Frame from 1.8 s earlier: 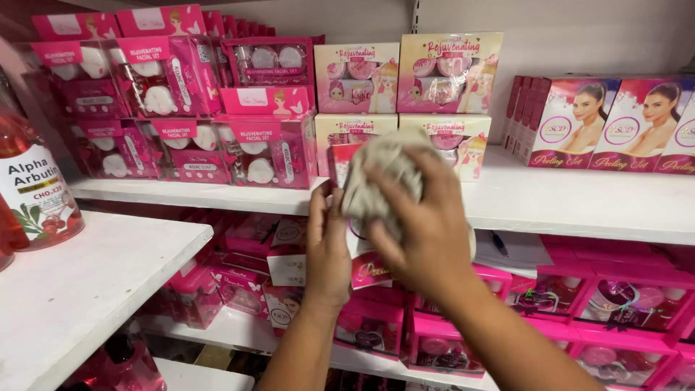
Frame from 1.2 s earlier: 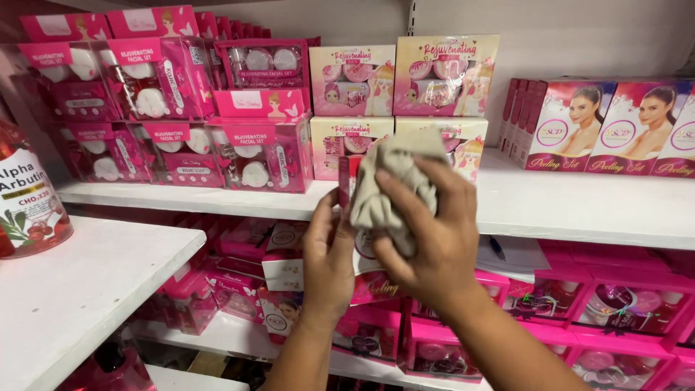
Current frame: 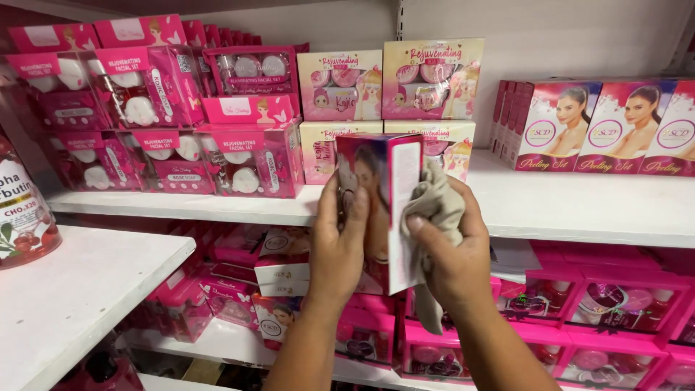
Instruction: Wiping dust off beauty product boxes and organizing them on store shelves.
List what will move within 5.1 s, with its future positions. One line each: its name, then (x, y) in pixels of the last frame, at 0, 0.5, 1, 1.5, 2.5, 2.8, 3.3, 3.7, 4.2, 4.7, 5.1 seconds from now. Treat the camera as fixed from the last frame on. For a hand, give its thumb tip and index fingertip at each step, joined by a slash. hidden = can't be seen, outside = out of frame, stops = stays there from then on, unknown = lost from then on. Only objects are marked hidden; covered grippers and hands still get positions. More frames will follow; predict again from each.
beige cleaning cloth: (434, 223) (424, 159) (397, 247) (407, 183) (453, 193) (408, 223) (430, 200) (352, 202) (404, 134) (363, 181) (367, 188)
pink SCD Peeling Set box: (380, 212) (382, 241) (338, 214) (365, 223) (358, 194) (332, 185) (324, 180) (313, 160) (289, 199) (291, 197) (358, 181)
left hand: (362, 195)/(345, 172) (376, 241)/(400, 226) (326, 208)/(361, 187) (356, 207)/(384, 176) (328, 188)/(346, 172) (294, 195)/(324, 173) (309, 187)/(289, 158) (297, 211)/(303, 184) (233, 199)/(257, 185) (236, 198)/(255, 180) (309, 170)/(326, 160)
right hand: (420, 221)/(431, 178) (412, 165)/(419, 135) (393, 266)/(401, 222) (395, 189)/(399, 151) (419, 208)/(449, 168) (375, 259)/(425, 222) (404, 229)/(421, 189) (328, 268)/(312, 217) (396, 148)/(432, 103) (352, 194)/(352, 163) (418, 155)/(405, 144)

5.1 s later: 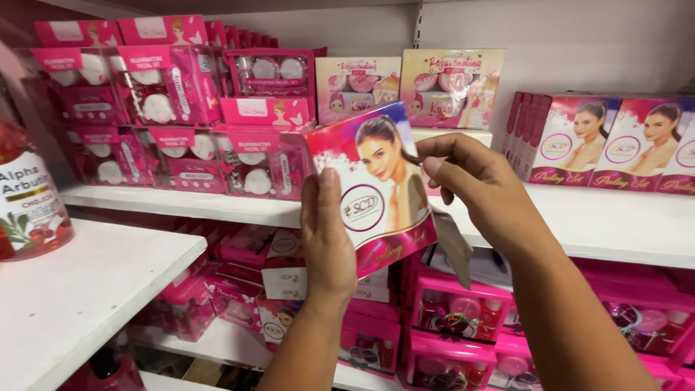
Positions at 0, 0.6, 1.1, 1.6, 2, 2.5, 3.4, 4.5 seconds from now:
pink SCD Peeling Set box: (369, 190) (616, 95) outside outside outside outside outside outside
left hand: (321, 177)/(338, 167) (569, 122)/(533, 90) (651, 85)/(615, 18) (684, 58)/(659, 11) (678, 63)/(652, 23) (679, 63)/(648, 46) (669, 84)/(637, 72) (684, 69)/(669, 25)
right hand: (430, 167)/(418, 155) (599, 130)/(599, 102) outside outside outside outside (694, 81)/(685, 75) (691, 80)/(682, 69)

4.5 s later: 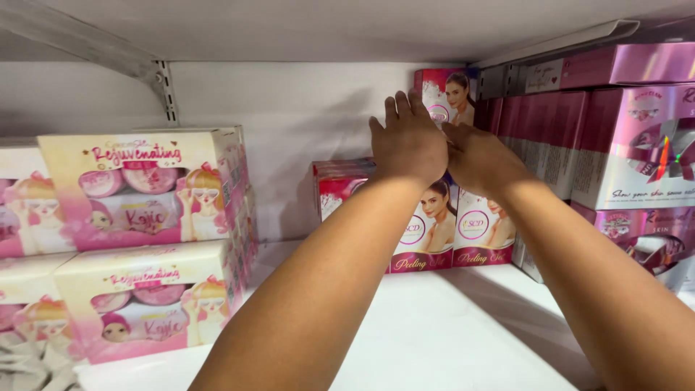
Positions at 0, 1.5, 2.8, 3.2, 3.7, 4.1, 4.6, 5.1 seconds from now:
beige cleaning cloth: (33, 364) (33, 364) outside outside outside outside outside outside
left hand: (432, 135)/(409, 89) outside outside outside outside outside outside outside
right hand: (440, 146)/(436, 132) outside/(0, 289) outside outside outside outside outside outside

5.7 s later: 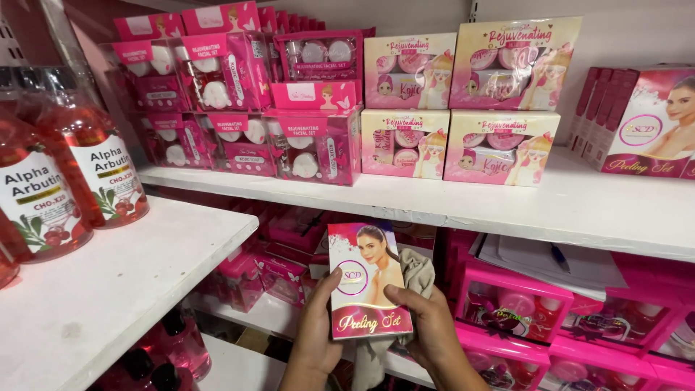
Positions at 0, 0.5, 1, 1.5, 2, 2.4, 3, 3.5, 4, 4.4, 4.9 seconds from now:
beige cleaning cloth: (415, 280) (420, 278) (386, 271) (412, 285) (507, 274) (533, 311) (568, 333) (524, 316) (571, 250) (578, 297) (574, 329)
pink SCD Peeling Set box: (368, 280) (359, 290) (369, 308) (390, 327) (430, 329) (465, 300) (498, 308) (464, 291) (502, 317) (500, 287) (489, 255)
left hand: (336, 274)/(354, 268) (330, 282)/(341, 275) (355, 293)/(365, 283) (372, 295)/(377, 279) (395, 313)/(405, 289) (414, 290)/(414, 253) (513, 337)/(465, 250) (435, 287)/(464, 272) (466, 306)/(496, 294) (438, 269)/(468, 263) (436, 239)/(441, 217)
right hand: (393, 287)/(393, 260) (410, 282)/(426, 256) (372, 310)/(371, 255) (380, 324)/(388, 267) (481, 277)/(508, 255) (484, 319)/(523, 270) (521, 339)/(575, 293) (502, 319)/(549, 290) (543, 253)/(583, 221) (528, 302)/(543, 264) (534, 323)/(582, 292)

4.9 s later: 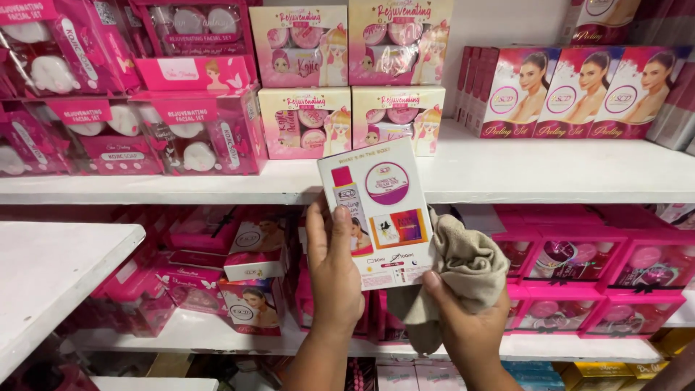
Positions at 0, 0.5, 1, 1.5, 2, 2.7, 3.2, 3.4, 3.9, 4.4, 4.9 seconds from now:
beige cleaning cloth: (462, 272) (498, 240) (486, 269) (410, 319) (374, 294) (326, 305) (345, 254) (338, 238) (323, 221) (340, 219) (306, 243)
pink SCD Peeling Set box: (377, 215) (419, 233) (427, 226) (329, 231) (285, 265) (257, 285) (287, 275) (285, 272) (293, 275) (315, 266) (350, 278)
left hand: (336, 211)/(340, 188) (371, 219)/(383, 204) (411, 247)/(369, 184) (295, 223)/(346, 191) (228, 261)/(271, 220) (205, 276)/(246, 248) (235, 258)/(274, 238) (234, 257)/(273, 240) (244, 259)/(282, 243) (270, 253)/(303, 241) (298, 264)/(324, 254)
right hand: (431, 274)/(464, 238) (475, 252)/(482, 213) (458, 286)/(454, 235) (369, 327)/(410, 290) (357, 297)/(381, 281) (330, 313)/(332, 273) (370, 254)/(365, 226) (358, 248)/(359, 220) (342, 229)/(353, 207) (354, 231)/(356, 218) (371, 269)/(379, 226)

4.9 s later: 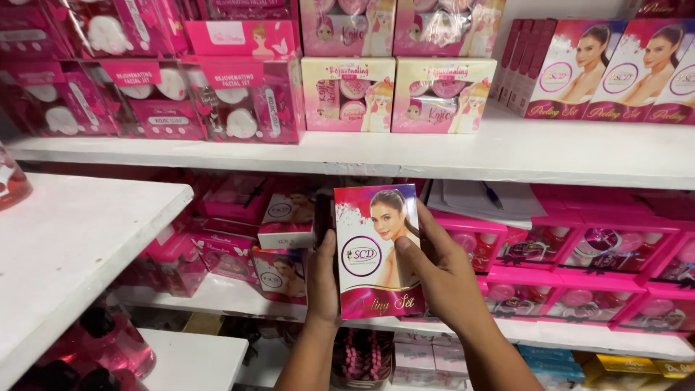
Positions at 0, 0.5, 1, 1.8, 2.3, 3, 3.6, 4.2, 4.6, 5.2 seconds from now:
pink SCD Peeling Set box: (379, 252) (495, 205) (614, 76) outside outside outside outside outside stops
left hand: (329, 235)/(353, 228) (434, 227)/(413, 194) (550, 113)/(516, 58) outside outside outside outside (613, 5)/outside outside (604, 24)/outside
right hand: (401, 243)/(411, 202) (522, 209)/(541, 163) (647, 92)/(662, 59) outside outside outside outside outside outside outside

